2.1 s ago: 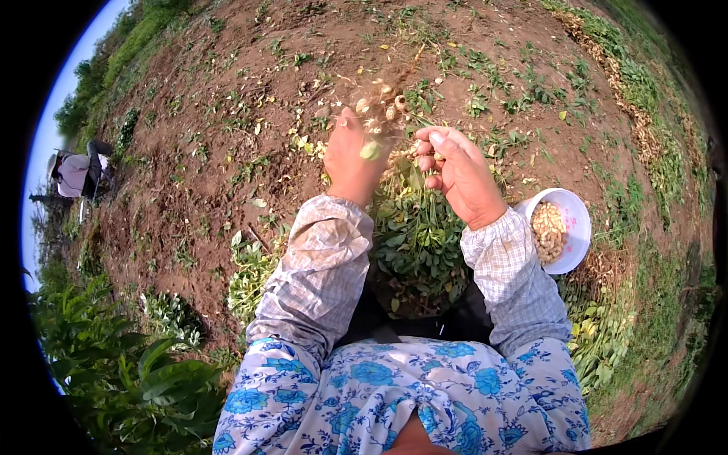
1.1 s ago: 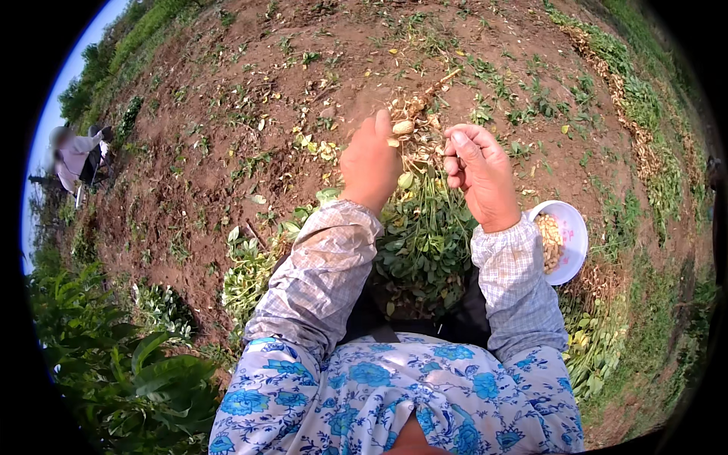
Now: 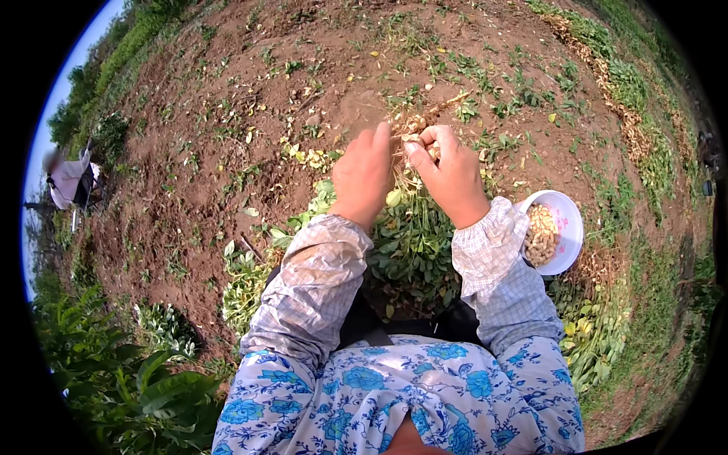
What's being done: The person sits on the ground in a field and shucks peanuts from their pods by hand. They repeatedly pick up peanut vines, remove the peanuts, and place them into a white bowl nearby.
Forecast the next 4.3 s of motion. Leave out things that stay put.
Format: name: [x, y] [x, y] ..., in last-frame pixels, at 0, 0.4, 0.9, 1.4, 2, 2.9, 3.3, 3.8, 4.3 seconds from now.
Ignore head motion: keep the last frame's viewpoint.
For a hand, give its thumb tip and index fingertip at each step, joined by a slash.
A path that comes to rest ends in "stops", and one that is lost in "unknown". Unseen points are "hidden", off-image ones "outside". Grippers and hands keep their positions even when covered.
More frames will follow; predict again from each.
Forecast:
leafy peanut plant: [414, 193] [406, 187] [364, 180] [344, 180] [376, 163] [467, 154] [669, 226] [644, 391] hidden
left hand: [386, 154]/[384, 133] [383, 158]/[376, 128] [361, 154]/[350, 123] [315, 138]/[337, 114] [354, 150]/[349, 116] [336, 127]/[348, 123] [337, 133]/[347, 129] [352, 149]/[354, 146] [354, 139]/[351, 133]
right hand: [414, 151]/[425, 140] [456, 135]/[447, 134] [549, 207]/[554, 198] [369, 212]/[390, 158] [371, 186]/[374, 158] [476, 170]/[461, 134] [663, 223]/[678, 207] [656, 283]/[676, 277] [463, 176]/[469, 166]

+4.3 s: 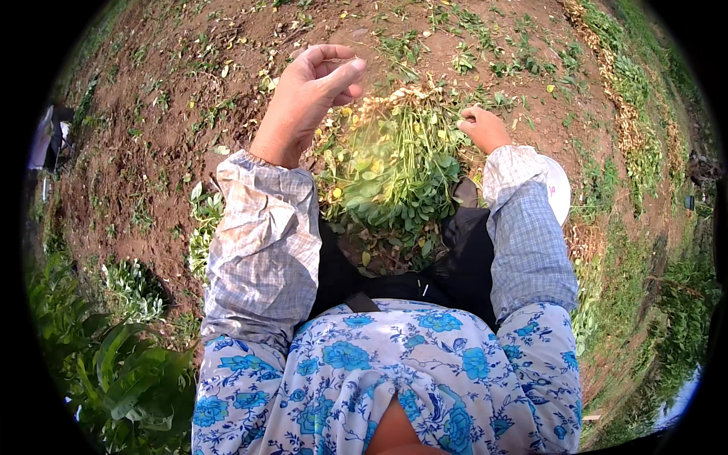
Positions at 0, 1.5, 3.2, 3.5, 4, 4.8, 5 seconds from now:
leafy peanut plant: hidden [390, 172] [385, 127] [380, 123] [373, 118] [361, 85] [369, 82]
long thin vine: hidden hidden [294, 33] [275, 37] [264, 26] [266, 3] outside
left hand: [362, 62]/[356, 58] [354, 105]/[343, 87] [390, 68]/[378, 78] [386, 62]/[374, 75] [384, 62]/[372, 73] [376, 62]/[360, 53] [390, 67]/[383, 54]
right hand: [460, 126]/[466, 117] [388, 149]/[396, 131] [427, 100]/[427, 96] [405, 117]/[415, 116] [391, 109]/[392, 106] [368, 127]/[365, 158] [376, 137]/[372, 169]

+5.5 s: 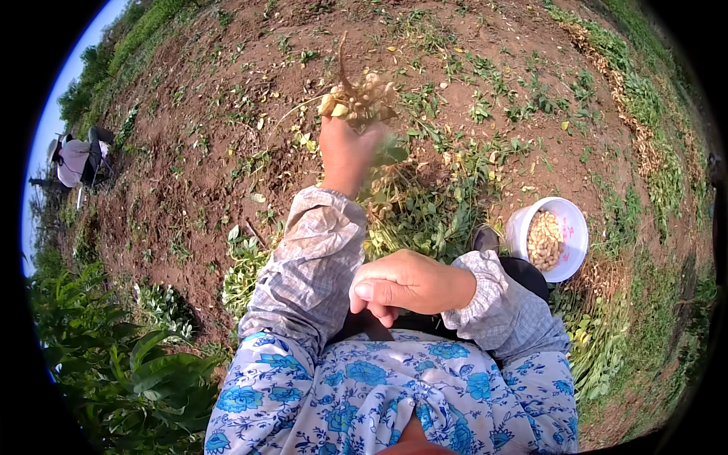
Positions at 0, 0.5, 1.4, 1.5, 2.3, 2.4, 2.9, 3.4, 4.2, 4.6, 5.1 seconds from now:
leafy peanut plant: [370, 146] [406, 186] [402, 192] [402, 192] [404, 190] [395, 186] [390, 182] [406, 191] [401, 191] [419, 199] [395, 190]
long thin vine: [290, 110] [352, 90] [344, 85] [335, 62] [343, 92] [332, 90] [299, 116] [316, 132] [314, 108] [338, 97] [318, 122]
handful of peanuts: hidden hidden hidden hidden hidden hidden [464, 163] [445, 167] [481, 162] [448, 156] [419, 202]
left hand: [376, 124]/[362, 114] [422, 157]/[416, 148] [423, 159]/[422, 154] [430, 156]/[428, 148] [421, 148]/[419, 147] [407, 144]/[404, 145] [403, 134]/[401, 132] [413, 158]/[417, 149] [410, 150]/[409, 144] [425, 174]/[430, 162] [407, 146]/[401, 150]
right hand: [364, 294]/[363, 311] [428, 155]/[445, 134] [430, 164]/[440, 158] [427, 168]/[438, 159] [415, 171]/[427, 165] [412, 175]/[423, 169] [451, 162]/[446, 164] [423, 166]/[434, 162] [461, 162]/[458, 153] [435, 167]/[445, 140] [408, 212]/[417, 201]

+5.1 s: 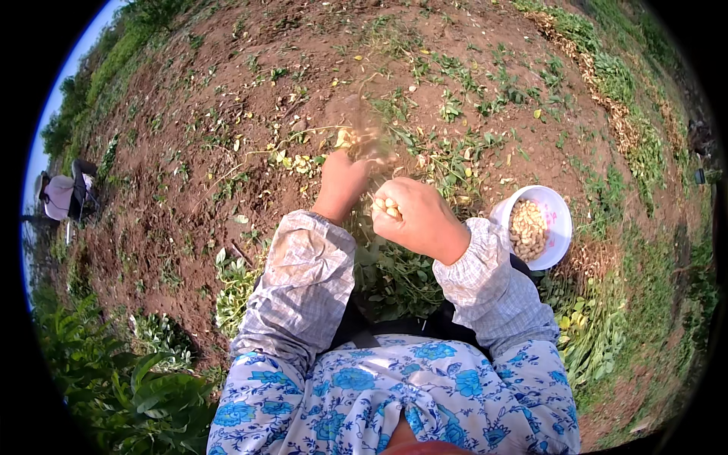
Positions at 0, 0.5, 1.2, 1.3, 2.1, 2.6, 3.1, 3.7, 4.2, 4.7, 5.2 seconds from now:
leafy peanut plant: [366, 199] [368, 203] [361, 195] [359, 196] [357, 200] [373, 207] [381, 213] [376, 218] [381, 221] [364, 208] [369, 210]
long thin vine: [284, 141] [276, 128] [335, 41] [344, 47] [337, 50] [375, 62] [426, 75] [440, 87] [446, 74] [347, 60] [379, 65]
left hand: [373, 154]/[368, 158] [378, 161]/[377, 154] [376, 154]/[374, 143] [370, 155]/[370, 143] [364, 156]/[360, 132] [382, 176]/[383, 150] [394, 179]/[390, 160] [392, 187]/[395, 179] [382, 190]/[397, 178] [360, 158]/[357, 146] [379, 152]/[383, 147]
right hand: [378, 219]/[386, 207] [539, 211]/[552, 203] [371, 221]/[379, 211] [374, 198]/[389, 178] [361, 214]/[366, 183] [393, 174]/[388, 143] [395, 162]/[385, 163] [401, 178]/[402, 161] [423, 158]/[411, 158] [422, 155]/[409, 151] [386, 180]/[386, 176]

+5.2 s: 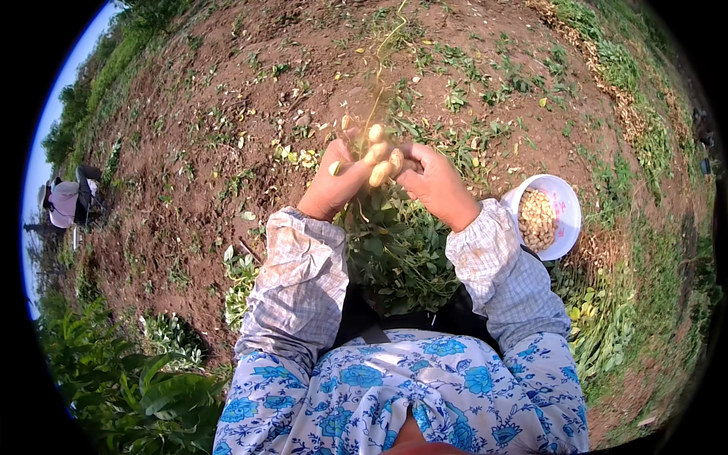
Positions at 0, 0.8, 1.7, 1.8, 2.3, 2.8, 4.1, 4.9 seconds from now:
leafy peanut plant: [375, 202] [376, 198] [378, 199] [367, 189] [370, 188] [383, 193] [359, 187] [383, 189]
long thin vine: [380, 55] [413, 57] [472, 77] [417, 49] [429, 42] [467, 67] [398, 50] [320, 34]
handful of peanuts: [430, 171] [415, 173] [407, 182] [401, 211] hidden hidden hidden hidden
left hand: [383, 143]/[387, 138] [386, 150]/[384, 136] [383, 147]/[377, 139] [375, 138]/[369, 130] [382, 143]/[370, 126] [396, 157]/[390, 134] [359, 137]/[356, 132] [392, 136]/[384, 119]
right hand: [392, 171]/[392, 167] [405, 149]/[392, 145] [391, 204]/[386, 197] [393, 224]/[386, 218] [546, 202]/[555, 188] [395, 154]/[410, 145] [410, 195]/[408, 190] [377, 185]/[394, 151]

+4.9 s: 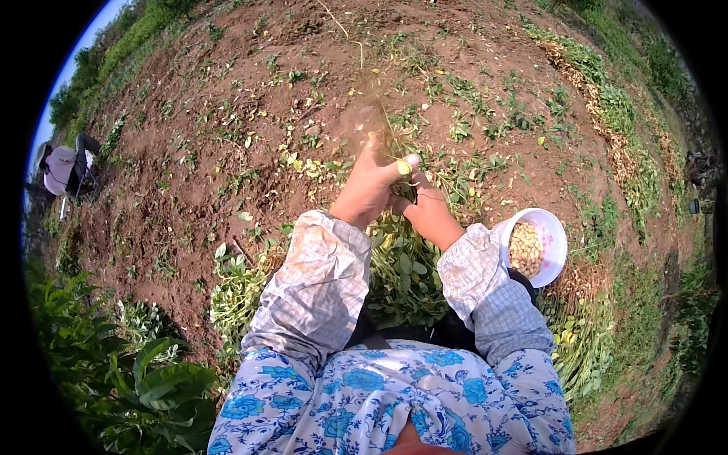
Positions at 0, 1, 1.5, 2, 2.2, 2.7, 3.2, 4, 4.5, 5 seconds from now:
leafy peanut plant: [394, 205] [634, 319] [637, 345] [624, 346] [607, 335] [494, 292] [451, 280] [390, 279] [370, 296] [654, 259]
long thin vine: [361, 51] [599, 266] [582, 288] [569, 331] [538, 316] [434, 290] [372, 297] [394, 186] [346, 78] hidden
left hand: [412, 157]/[403, 140] [380, 153]/[377, 159] [497, 242]/[503, 208] [501, 269]/[510, 238] [478, 286]/[462, 282] [393, 264]/[380, 280] [338, 285]/[322, 318] [381, 199]/[392, 216] [270, 212]/[291, 213] [355, 263]/[355, 242]
right hand: [388, 201]/[405, 172] [657, 298]/[660, 294] [659, 332]/[654, 312] [647, 339]/[634, 307] [620, 324]/[608, 300] [489, 300]/[502, 284] [441, 312]/[455, 269] [384, 298]/[388, 265] [367, 329]/[368, 288] [654, 253]/[657, 248]

